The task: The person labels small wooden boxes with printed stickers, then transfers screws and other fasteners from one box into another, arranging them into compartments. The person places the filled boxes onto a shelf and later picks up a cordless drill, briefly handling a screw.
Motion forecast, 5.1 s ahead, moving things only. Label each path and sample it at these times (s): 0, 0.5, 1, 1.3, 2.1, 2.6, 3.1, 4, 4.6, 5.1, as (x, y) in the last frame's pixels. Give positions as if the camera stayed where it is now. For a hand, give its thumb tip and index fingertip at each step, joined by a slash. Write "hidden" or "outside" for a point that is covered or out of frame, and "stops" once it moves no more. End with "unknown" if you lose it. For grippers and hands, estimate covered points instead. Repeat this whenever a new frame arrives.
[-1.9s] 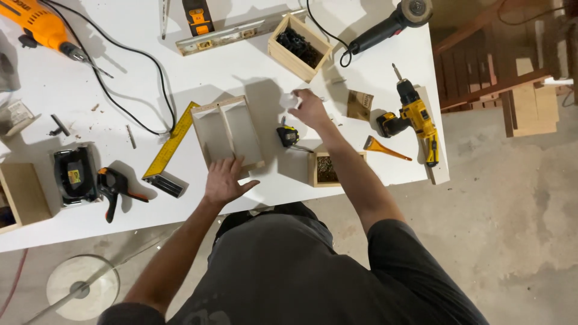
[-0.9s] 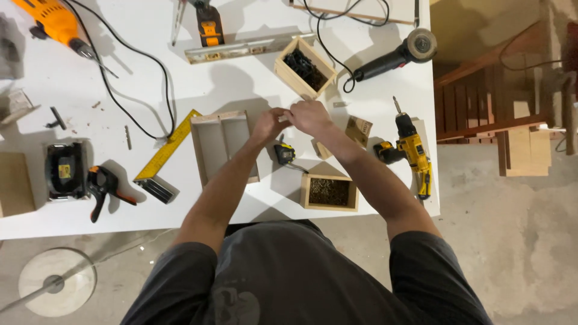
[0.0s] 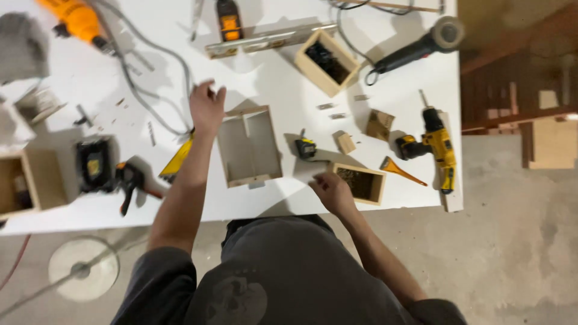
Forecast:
wooden tray with divider: (249, 146) (248, 133) (246, 126) stops
small open wooden box: (358, 183) (358, 183) (358, 183) (353, 186) (321, 210) (275, 199) (253, 188) (252, 167) (260, 163) (266, 169)
left hand: (223, 87)/(213, 83) (226, 153)/(224, 146) (220, 151)/(217, 144) (264, 187)/(266, 185) (296, 213)/(279, 198) (253, 221)/(230, 197) (239, 220)/(206, 185) (235, 213)/(209, 167) (237, 198)/(219, 164) (244, 204)/(225, 167)
right hand: (309, 185)/(315, 179) (274, 158)/(277, 159) (351, 209)/(353, 202) (354, 203)/(356, 201) (343, 225)/(349, 200) (304, 211)/(302, 169) (265, 194)/(254, 173) (281, 169)/(245, 139) (288, 174)/(251, 135) (296, 186)/(255, 139)

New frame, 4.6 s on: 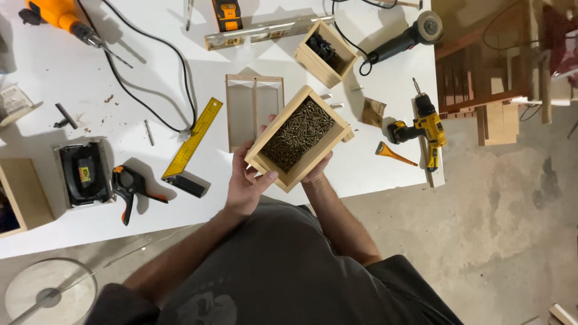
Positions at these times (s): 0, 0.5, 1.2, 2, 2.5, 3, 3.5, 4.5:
small open wooden box: (297, 138) (305, 142) (324, 127) (303, 108) (298, 108) (297, 106) (297, 106) (287, 106)
left hand: (275, 175)/(250, 143) (285, 179)/(258, 146) (292, 162)/(284, 142) (264, 98)/(266, 79) (264, 101)/(265, 80) (270, 98)/(271, 80) (273, 100)/(274, 82) (266, 99)/(268, 78)
right hand: (329, 145)/(285, 111) (341, 155)/(292, 114) (355, 135)/(307, 108) (317, 96)/(310, 100) (301, 94)/(300, 96) (297, 92)/(294, 95) (299, 96)/(302, 99) (286, 92)/(303, 92)

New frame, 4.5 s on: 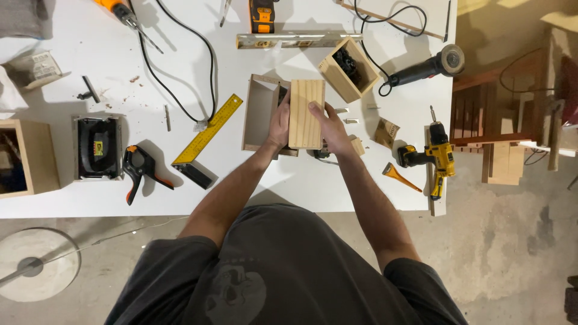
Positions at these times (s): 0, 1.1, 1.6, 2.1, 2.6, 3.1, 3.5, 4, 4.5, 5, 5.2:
small open wooden box: (306, 114) (299, 112) (320, 119) (368, 146) (398, 166) (342, 168) (354, 172) (353, 174) (354, 175) (366, 174) (366, 175)
left hand: (287, 104)/(292, 84) (284, 106)/(288, 86) (277, 97)/(282, 82) (287, 136)/(285, 122) (287, 137)/(289, 123) (347, 158)/(344, 159) (348, 163)/(342, 160) (336, 165)/(329, 164) (336, 168)/(330, 168) (315, 115)/(309, 118) (307, 98)/(304, 87)
right hand: (309, 100)/(324, 103) (301, 100)/(319, 101) (335, 110)/(321, 111) (378, 142)/(352, 131) (394, 155)/(374, 146) (361, 168)/(341, 161) (367, 174)/(342, 166) (367, 177)/(342, 169) (369, 174)/(342, 166) (378, 177)/(355, 167) (378, 174)/(355, 166)

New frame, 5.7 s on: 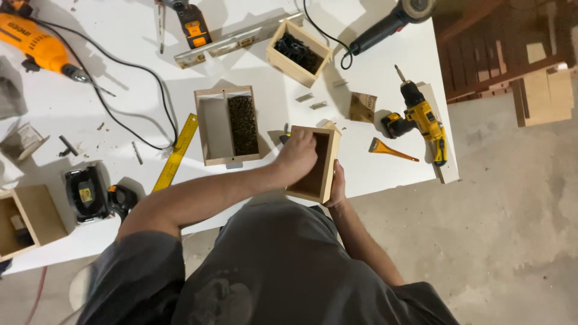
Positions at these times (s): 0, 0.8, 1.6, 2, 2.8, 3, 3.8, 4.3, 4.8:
small open wooden box: (310, 163) (341, 172) (338, 168) stops
small open wooden box: (298, 53) (298, 53) (298, 53) (298, 53) (282, 62) (279, 79) (283, 88) stops
handful of black plastic fittings: hidden hidden hidden hidden hidden hidden hidden (281, 80) (332, 123)
left hand: (308, 148)/(308, 152) (237, 126)/(237, 134) (241, 143)/(241, 121) (228, 136)/(217, 123) (244, 150)/(234, 135) (250, 133)/(245, 119) (269, 124)/(276, 116) (265, 125)/(273, 114) (268, 125)/(272, 115)
right hand: (336, 155)/(312, 155) (364, 167)/(341, 164) (363, 167)/(359, 171) (365, 159)/(364, 160) (300, 77)/(305, 71) (292, 93)/(301, 87) (285, 93)/(268, 81) (285, 84)/(273, 73) (328, 131)/(327, 111)

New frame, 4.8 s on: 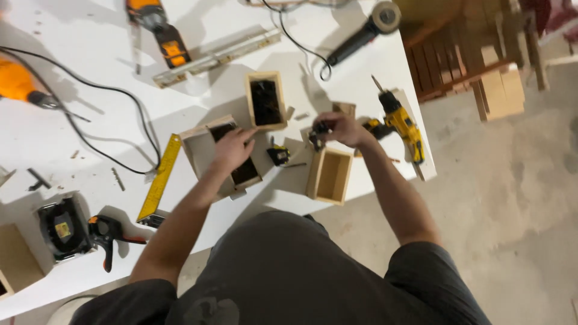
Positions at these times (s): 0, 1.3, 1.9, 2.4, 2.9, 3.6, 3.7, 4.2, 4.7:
handful of black plastic fittings: (319, 134) (328, 175) (328, 175) (328, 175) hidden hidden hidden hidden hidden
handful of black plastic fittings: hidden hidden hidden hidden (248, 92) (237, 176) (244, 179) (327, 180) hidden
left hand: (254, 140)/(257, 129) (250, 140)/(257, 130) (256, 127)/(256, 121) (266, 96)/(267, 97) (258, 93)/(255, 90) (239, 162)/(240, 163) (250, 165)/(250, 167) (327, 179)/(327, 169) (255, 150)/(253, 149)
right hand: (315, 141)/(313, 123) (266, 107)/(258, 106) (317, 143)/(313, 137) (327, 171)/(329, 163) (270, 106)/(267, 99) (258, 104)/(256, 94) (264, 101)/(262, 90) (350, 167)/(348, 154) (266, 116)/(262, 104)

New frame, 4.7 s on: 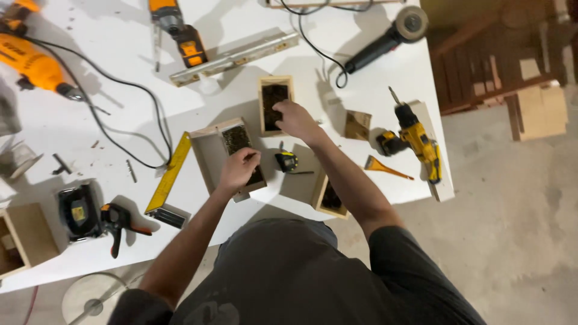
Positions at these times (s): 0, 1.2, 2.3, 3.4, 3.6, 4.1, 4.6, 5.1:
handful of black plastic fittings: hidden hidden hidden hidden (265, 116) (280, 179) (287, 184) hidden
left hand: (259, 155)/(258, 153) (272, 113)/(269, 103) (296, 121)/(296, 119) (275, 94)/(275, 94) (268, 115)/(266, 115) (281, 178)/(278, 171) (287, 184)/(285, 177) (330, 185)/(325, 176)
right hand: (274, 120)/(271, 108) (283, 106)/(285, 112) (357, 186)/(365, 181) (294, 101)/(293, 101) (280, 93)/(279, 94) (279, 95)/(281, 97) (282, 99)/(275, 95) (354, 177)/(352, 171)

